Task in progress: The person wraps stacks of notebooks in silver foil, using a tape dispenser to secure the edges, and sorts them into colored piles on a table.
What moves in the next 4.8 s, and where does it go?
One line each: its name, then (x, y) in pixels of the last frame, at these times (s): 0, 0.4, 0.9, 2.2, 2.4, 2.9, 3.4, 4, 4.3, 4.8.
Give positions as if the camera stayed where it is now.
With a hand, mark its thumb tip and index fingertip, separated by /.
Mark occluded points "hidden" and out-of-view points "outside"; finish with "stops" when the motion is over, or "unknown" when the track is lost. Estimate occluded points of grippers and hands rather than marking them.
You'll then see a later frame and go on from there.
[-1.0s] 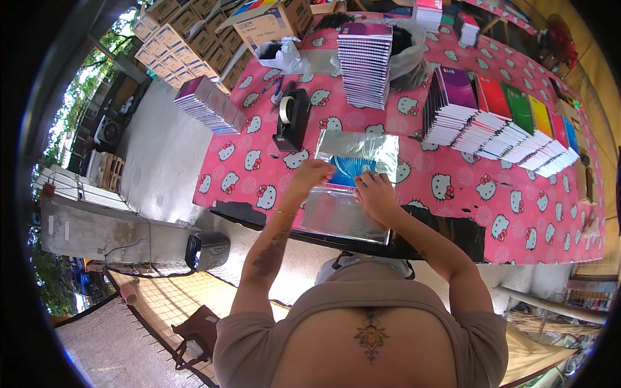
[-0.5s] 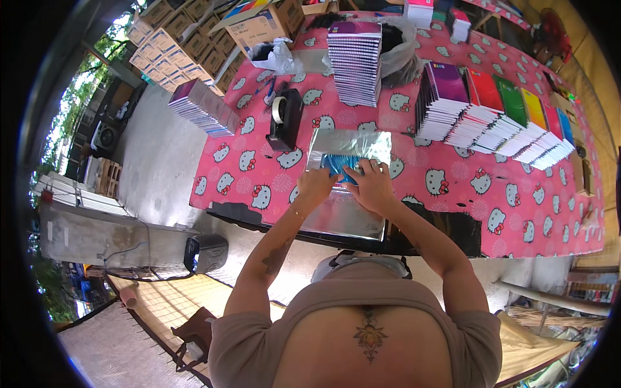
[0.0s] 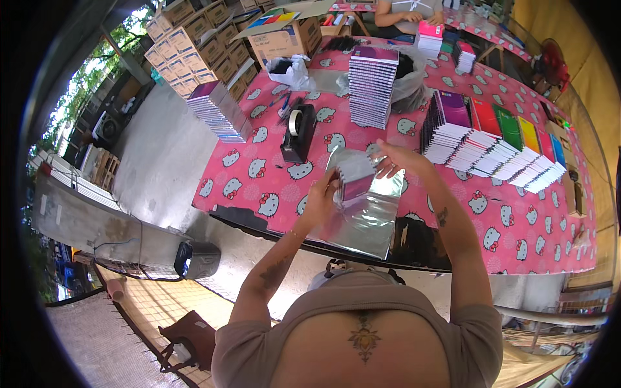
notebook bundle in clear plastic wrap: (356, 184) (357, 188) (348, 194) (355, 196) stops
left hand: (338, 186)/(338, 170) (351, 203)/(345, 171) (288, 143)/(291, 145) (360, 180)/(365, 173) (369, 177)/(369, 149) (356, 174)/(360, 173) (356, 169)/(354, 164) (348, 178)/(354, 166) (353, 179)/(359, 167) (352, 192)/(357, 170)
right hand: (376, 146)/(368, 157) (364, 204)/(370, 171) (352, 196)/(350, 183) (359, 217)/(356, 195) (356, 217)/(355, 194) (365, 162)/(362, 151) (358, 175)/(355, 167) (353, 165)/(353, 152) (354, 157)/(356, 143) (362, 208)/(363, 169)

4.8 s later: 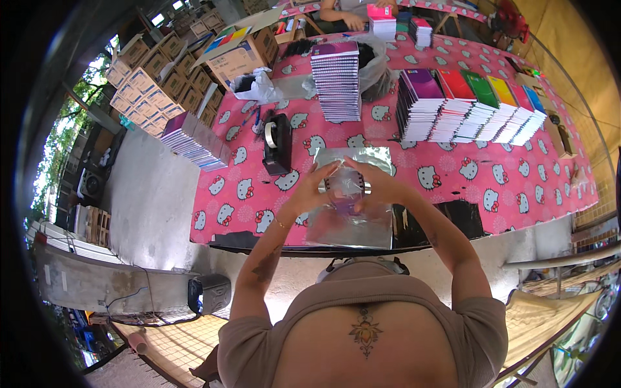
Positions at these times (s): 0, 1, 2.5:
left hand: (341, 190)/(340, 168) (340, 184)/(336, 173) (263, 171)/(264, 176)
right hand: (355, 203)/(346, 164) (345, 194)/(346, 182) (347, 179)/(353, 165)

